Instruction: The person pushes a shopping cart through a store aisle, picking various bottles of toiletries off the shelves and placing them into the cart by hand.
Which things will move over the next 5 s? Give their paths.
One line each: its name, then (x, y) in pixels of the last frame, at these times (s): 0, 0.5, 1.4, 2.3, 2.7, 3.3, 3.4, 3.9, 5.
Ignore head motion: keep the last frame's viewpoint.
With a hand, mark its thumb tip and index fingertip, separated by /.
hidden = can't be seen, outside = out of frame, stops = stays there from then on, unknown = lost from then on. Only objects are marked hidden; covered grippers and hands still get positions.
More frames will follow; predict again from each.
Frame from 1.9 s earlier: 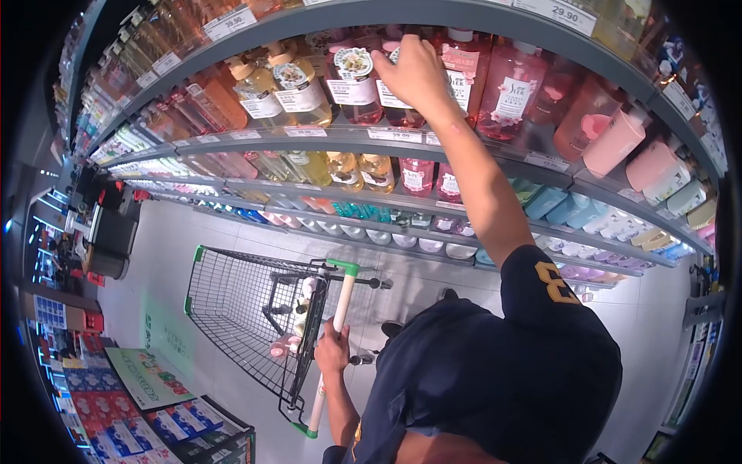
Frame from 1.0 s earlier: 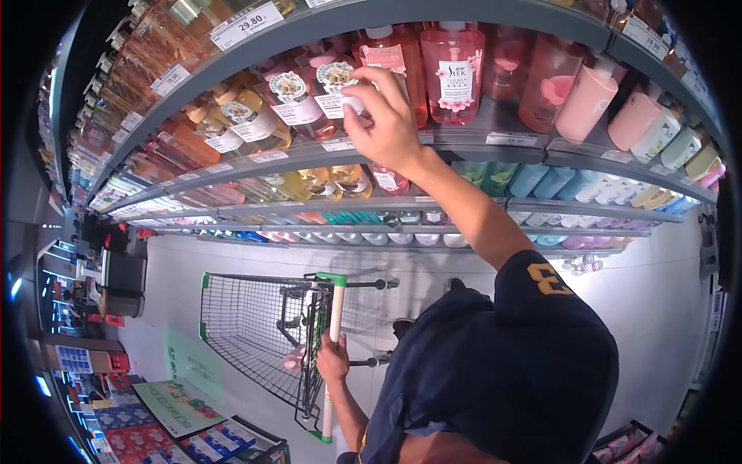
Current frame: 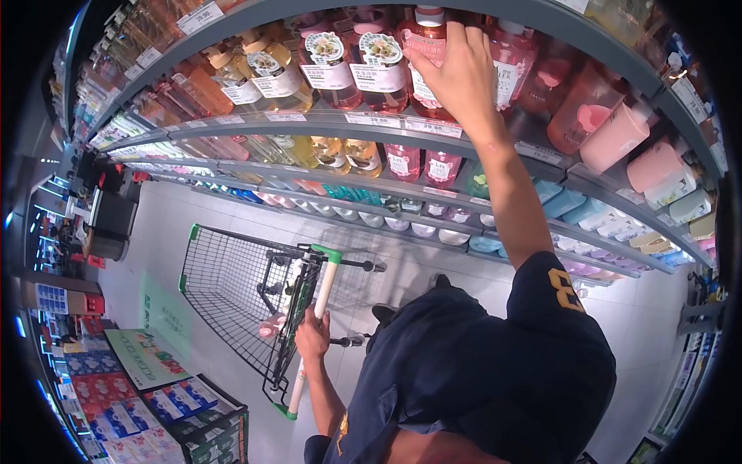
wire shopping cart with green trim: (255, 307) (258, 309) (260, 290) (244, 287) (241, 265) (240, 276) (247, 285) stops
coral bottle with white pump: (430, 70) (412, 86) (349, 305) (281, 275) (305, 270) (287, 263) stops
left hand: (326, 314)/(314, 307) (325, 314)/(313, 306) (309, 332)/(344, 296) (273, 263)/(279, 270) (300, 267)/(298, 259) (250, 269)/(248, 269) (248, 270)/(247, 268) (258, 264)/(256, 262) (273, 273)/(271, 270)
right hand: (411, 52)/(446, 30) (405, 109)/(420, 53) (359, 323)/(340, 325) (305, 265)/(300, 249) (299, 259)/(296, 244) (291, 245)/(287, 236) (279, 199)/(272, 186) (291, 49)/(325, 36) (312, 59)/(330, 38)

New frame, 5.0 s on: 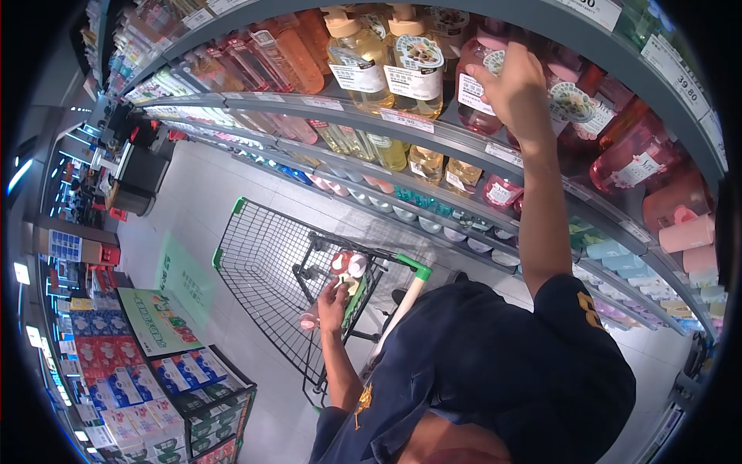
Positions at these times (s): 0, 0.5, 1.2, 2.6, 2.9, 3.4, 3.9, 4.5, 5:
wire shopping cart with green trim: (307, 284) (307, 284) (307, 284) (307, 284) (307, 284) (307, 284) (307, 284) (298, 284) (273, 283)
pink bottle with pink pump: (483, 84) (465, 86) (343, 308) (339, 287) (338, 282) (293, 281) stops
pale yellow bottle with beige pump: (415, 70) (415, 70) (415, 70) (339, 231) (344, 230) (322, 268) (304, 302) (327, 302) (250, 250)
left hand: (344, 286)/(338, 279) (338, 282)/(332, 272) (311, 316)/(332, 282) (329, 272)/(335, 277) (329, 274)/(335, 278) (308, 278)/(345, 266) (291, 290)/(283, 292) (335, 297)/(327, 299) (282, 330)/(276, 324)
right hand: (472, 69)/(501, 53) (451, 108)/(476, 49) (370, 220)/(355, 153) (342, 246)/(346, 203) (359, 263)/(338, 219) (327, 275)/(314, 246) (368, 291)/(355, 274) (387, 272)/(380, 257) (347, 261)/(342, 248)

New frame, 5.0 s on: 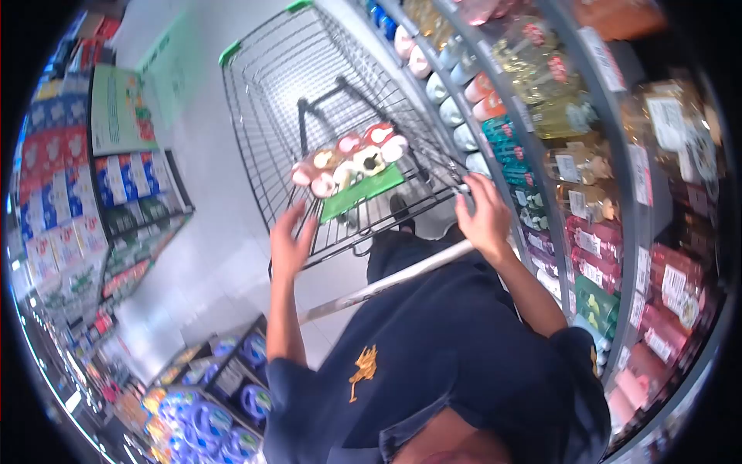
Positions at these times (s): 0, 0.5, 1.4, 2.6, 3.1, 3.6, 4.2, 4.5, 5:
wire shopping cart with green trim: (330, 145) (298, 103) (227, 42) outside outside outside outside outside outside
left hand: (314, 219)/(303, 204) (325, 227)/(311, 215) (256, 90)/(240, 112) (223, 35)/(219, 39) (235, 17)/(227, 28) (240, 17)/(241, 23) (243, 17)/(243, 19) outside outside
right hand: (462, 197)/(467, 179) (406, 118)/(413, 106) (469, 211)/(471, 202) (397, 89)/(413, 82) (434, 0)/(470, 1) unknown

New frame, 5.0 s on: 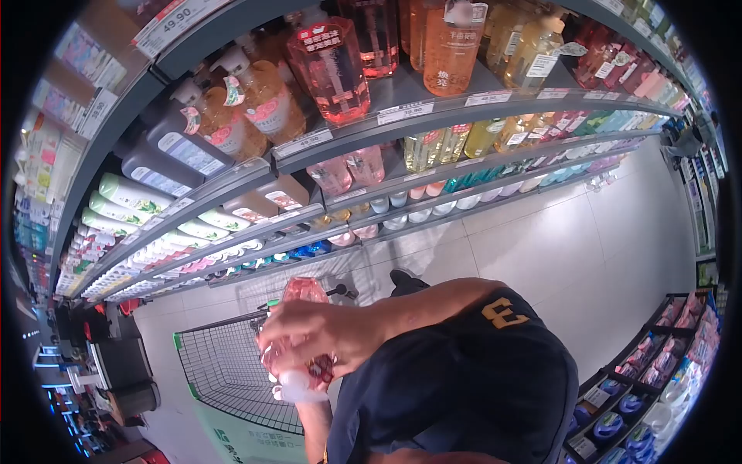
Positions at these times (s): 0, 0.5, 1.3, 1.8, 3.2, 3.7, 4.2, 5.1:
red faceted pump bottle: (303, 331) (299, 349) (318, 363) (332, 362) (282, 387) (269, 390) stops
amber pump bottle with pink floral label: (272, 107) (272, 107) (254, 108) (262, 112) (236, 342) (244, 342) (247, 351) (260, 329)
left hand: (268, 352)/(293, 323) (268, 358)/(288, 325) (287, 371)/(304, 332) (296, 389)/(299, 342) (270, 384)/(268, 382) (266, 379)/(261, 377) (228, 357)/(233, 350) (243, 321)/(255, 320)
right hand: (319, 383)/(275, 372) (253, 252)/(229, 184) (228, 111)/(243, 62) (221, 133)/(255, 71) (217, 379)/(187, 326) (220, 374)/(193, 322) (241, 362)/(219, 360) (266, 338)/(254, 326)

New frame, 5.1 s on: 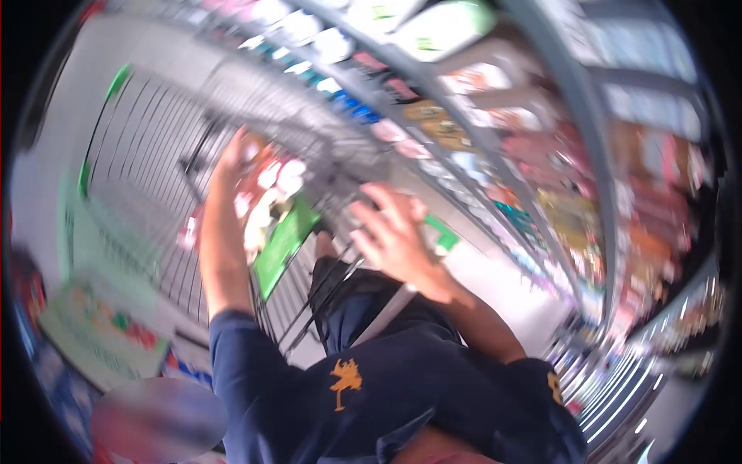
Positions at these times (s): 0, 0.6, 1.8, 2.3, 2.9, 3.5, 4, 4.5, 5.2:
wire shopping cart with green trim: (220, 197) (220, 197) (220, 197) (220, 197) (220, 197) (220, 197) (220, 197) (253, 251) (253, 236)
amber pump bottle with pink floral label: (255, 157) (241, 146) stops
tall orange pump bottle: (648, 249) (648, 249) (587, 301) (574, 315) (517, 293) (480, 275) (456, 257) (380, 307) (230, 172)
left hand: (244, 128)/(259, 139) (231, 188)/(222, 182) (571, 293)/(570, 269) (565, 320)/(569, 303) (542, 313)/(542, 276) (533, 312)/(530, 274) (509, 318)/(513, 273) (392, 408)/(420, 335) (218, 173)/(212, 176)
right hand: (356, 236)/(357, 209) (567, 260)/(583, 257) (600, 320)/(627, 332) (570, 337)/(603, 331) (597, 300)/(613, 286) (625, 291)/(629, 287) (612, 282)/(615, 277) (475, 278)/(472, 262) (412, 225)/(418, 201)

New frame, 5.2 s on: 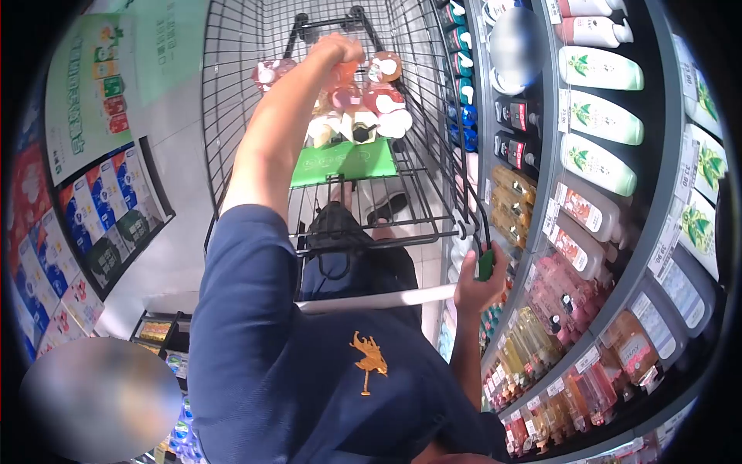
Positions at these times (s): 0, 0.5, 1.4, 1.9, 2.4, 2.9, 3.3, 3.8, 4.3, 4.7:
wire shopping cart with green trim: (336, 133) (360, 108) (345, 28) (306, 5) outside hidden hidden hidden hidden hidden
tall orange pump bottle: (344, 67) (349, 80) outside stops
white bottle with light green cap: hidden hidden (714, 171) (714, 171) (714, 171) hidden hidden outside hidden hidden
left hand: (361, 59)/(347, 54) (381, 71)/(367, 66) (282, 113)/(278, 76) (347, 190)/(346, 145) (325, 46)/(313, 25) outside outside outside unknown
right hand: (472, 253)/(493, 242) (480, 253)/(497, 242) (495, 212)/(512, 198) (499, 100)/(514, 89) unknown

